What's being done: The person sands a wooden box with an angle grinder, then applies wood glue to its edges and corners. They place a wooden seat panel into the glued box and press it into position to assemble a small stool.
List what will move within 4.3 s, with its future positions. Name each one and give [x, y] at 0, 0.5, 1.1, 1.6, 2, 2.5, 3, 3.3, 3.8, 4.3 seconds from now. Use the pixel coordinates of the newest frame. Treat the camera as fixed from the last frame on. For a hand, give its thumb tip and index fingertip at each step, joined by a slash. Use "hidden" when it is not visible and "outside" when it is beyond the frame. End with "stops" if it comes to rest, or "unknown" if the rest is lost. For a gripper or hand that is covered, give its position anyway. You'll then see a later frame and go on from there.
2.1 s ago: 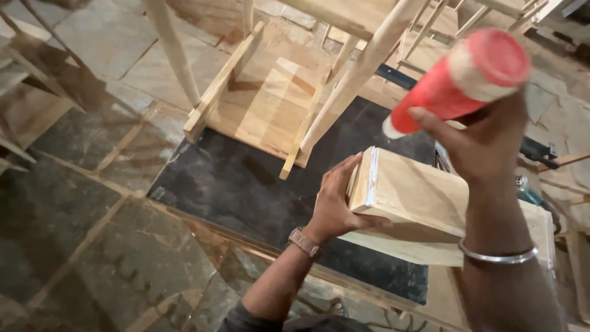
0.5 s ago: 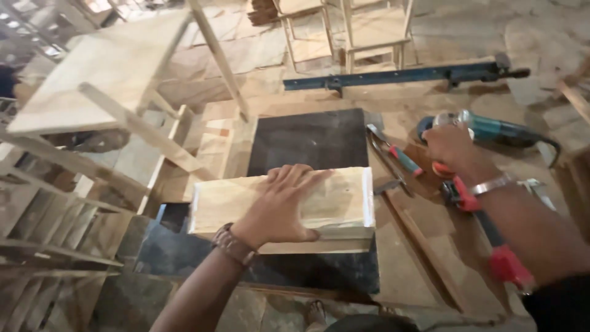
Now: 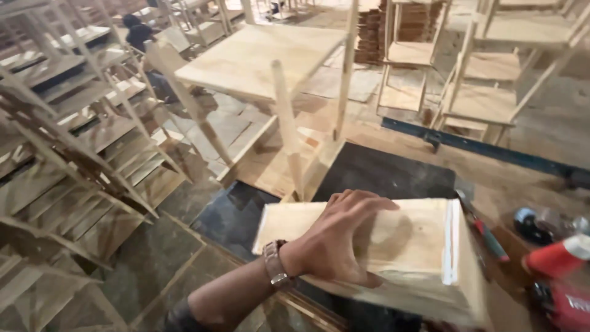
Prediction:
red glue bottle: [558, 256] hidden hidden hidden [558, 276] outside outside [574, 235] [550, 227] [558, 243]
open wooden box: [378, 254] [387, 226] [383, 251] [358, 254] [358, 254] [345, 244] [342, 241] stops
left hand: [375, 285]/[397, 209] [287, 241]/[293, 229] [316, 267]/[322, 279] [262, 272]/[276, 274] [240, 262]/[248, 255] [353, 199]/[344, 192] [355, 199]/[342, 197] stops

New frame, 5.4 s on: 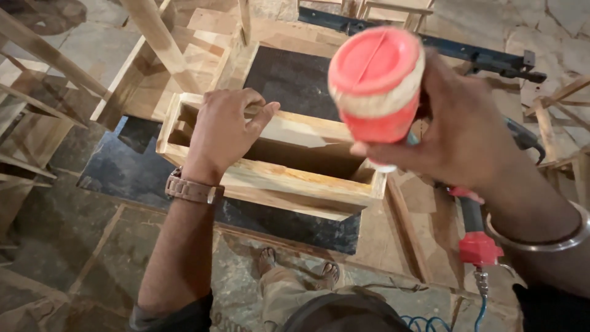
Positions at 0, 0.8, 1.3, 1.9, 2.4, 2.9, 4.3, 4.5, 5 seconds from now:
red glue bottle: [378, 92] [443, 113] [493, 167] [502, 163] [484, 159] [483, 118] [290, 130] [201, 97] [179, 86]
open wooden box: [273, 157] [273, 155] [276, 154] [277, 155] [276, 157] [276, 158] [269, 174] [269, 173] [252, 173]
left hand: [277, 105]/[260, 109] [278, 105]/[262, 108] [278, 105]/[261, 109] [279, 104]/[263, 109] [274, 106]/[260, 109] [272, 109]/[258, 111] [188, 201]/[166, 128] [193, 204]/[164, 134] [196, 203]/[164, 136]
right hand: [358, 145]/[392, 45] [397, 177]/[432, 104] [456, 186]/[505, 150] [470, 188]/[538, 147] [442, 178]/[543, 135] [456, 153]/[544, 109] [305, 141]/[300, 124] [203, 121]/[201, 90] [179, 116]/[185, 75]

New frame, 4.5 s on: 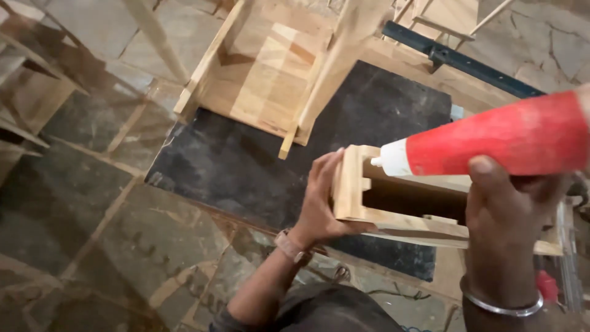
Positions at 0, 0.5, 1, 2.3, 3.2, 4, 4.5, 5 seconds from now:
red glue bottle: [498, 138] [462, 119] [459, 152] [302, 160] [387, 163] [368, 83] [360, 71] [328, 86]
open wooden box: [442, 203] [406, 196] [404, 192] [404, 202] [408, 205] [422, 202] [426, 206] [429, 207]
left hand: [375, 229]/[341, 149] [369, 228]/[335, 150] [368, 226]/[334, 148] [365, 213]/[347, 160] [371, 215]/[339, 150] [377, 223]/[342, 148] stops
right hand: [477, 160]/[519, 135] [423, 144]/[476, 111] [422, 176]/[472, 132] [288, 214]/[273, 119] [340, 217]/[359, 126] [331, 143]/[351, 51] [327, 135]/[353, 36] [312, 141]/[322, 40]

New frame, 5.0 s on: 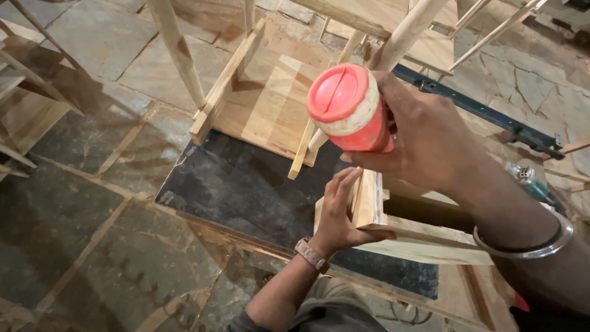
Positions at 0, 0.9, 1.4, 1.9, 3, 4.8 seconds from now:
red glue bottle: [352, 113] [517, 79] [487, 187] [457, 189] outside outside
open wooden box: [438, 219] [453, 210] [397, 206] hidden [447, 231] [364, 291]
left hand: [391, 236]/[360, 169] [389, 234]/[358, 165] [349, 231]/[319, 174] unknown
right hand: [347, 157]/[361, 76] [501, 126]/[558, 42] [501, 201]/[506, 178] [461, 179]/[460, 177] [484, 222]/[479, 205] unknown

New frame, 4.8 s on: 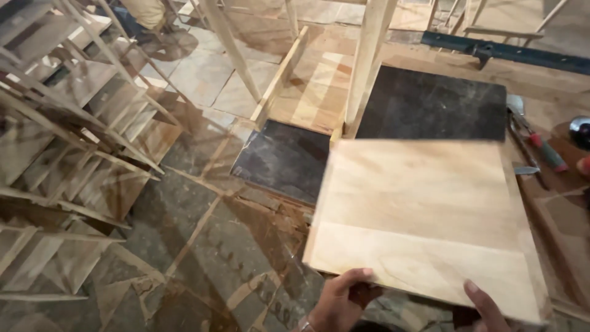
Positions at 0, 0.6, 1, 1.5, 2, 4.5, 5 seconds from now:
open wooden box: [419, 226] [312, 160] [321, 139] [351, 135] [363, 111] [356, 137] [357, 139]
left hand: [365, 269]/[372, 265] [266, 243]/[270, 219] [259, 206]/[273, 192] [276, 184]/[295, 180] [299, 146]/[318, 143] [327, 121]/[336, 124] [325, 123]/[331, 125]

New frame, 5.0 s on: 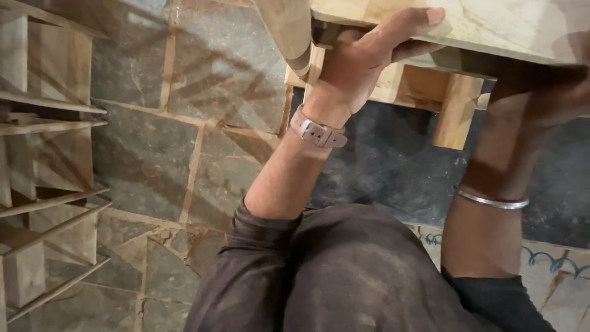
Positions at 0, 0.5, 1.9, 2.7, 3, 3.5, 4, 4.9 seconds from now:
open wooden box: [461, 28] [457, 29] [449, 34] [450, 33] outside outside outside outside
wooden stool frame with legs: [406, 85] [406, 85] [406, 85] [406, 85] [406, 85] outside outside outside
left hand: [425, 19]/[427, 15] [430, 14]/[430, 11] [411, 23]/[415, 4] [394, 32]/[404, 27] outside outside outside outside

